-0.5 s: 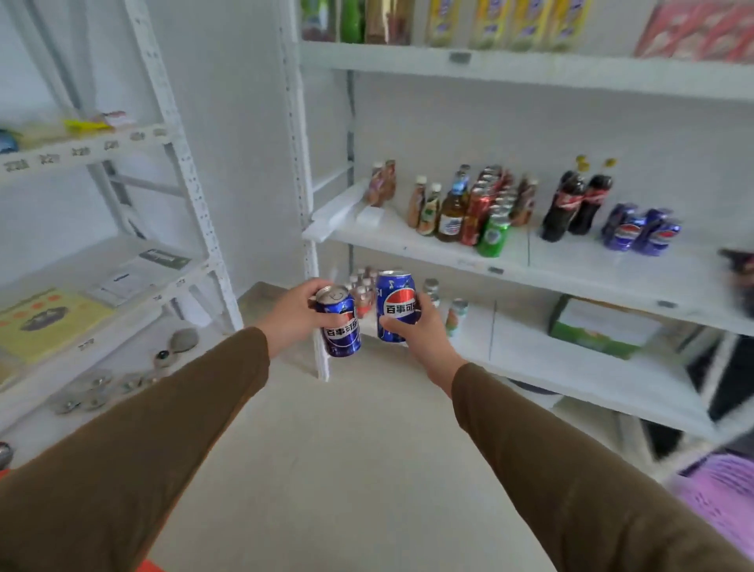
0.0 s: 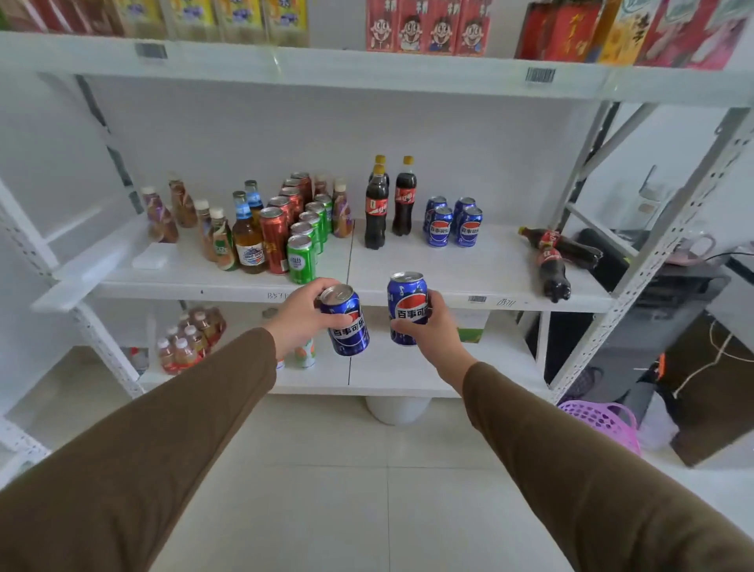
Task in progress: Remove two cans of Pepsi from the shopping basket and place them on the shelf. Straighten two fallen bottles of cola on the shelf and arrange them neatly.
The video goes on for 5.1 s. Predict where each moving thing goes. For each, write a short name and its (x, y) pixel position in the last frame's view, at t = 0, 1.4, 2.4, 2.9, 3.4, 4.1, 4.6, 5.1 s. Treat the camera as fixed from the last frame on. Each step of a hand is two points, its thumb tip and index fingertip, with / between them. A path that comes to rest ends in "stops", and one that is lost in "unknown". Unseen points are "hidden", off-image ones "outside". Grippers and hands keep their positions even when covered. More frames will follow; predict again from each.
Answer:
blue Pepsi can: (344, 321) (444, 238) stops
blue Pepsi can: (408, 308) (476, 239) stops
cola bottle with yellow cap: (550, 267) (550, 267) (550, 267) (553, 272) (525, 242) (394, 230) (381, 225) (379, 225)
cola bottle with yellow cap: (565, 246) (565, 246) (565, 246) (561, 242) (543, 215) (425, 207) (414, 210) (411, 211)
left hand: (352, 320)/(345, 290) (453, 238)/(449, 218) (559, 250)/(534, 239) (575, 268)/(551, 269) (543, 245)/(522, 234) (408, 245)/(388, 220) (392, 240)/(376, 211) (391, 242)/(376, 211)
right hand: (392, 324)/(415, 295) (466, 246)/(479, 231) (566, 225)/(576, 216) (560, 253)/(568, 243) (538, 230)/(546, 222) (417, 231)/(426, 216) (404, 231)/(417, 217) (403, 233)/(416, 218)

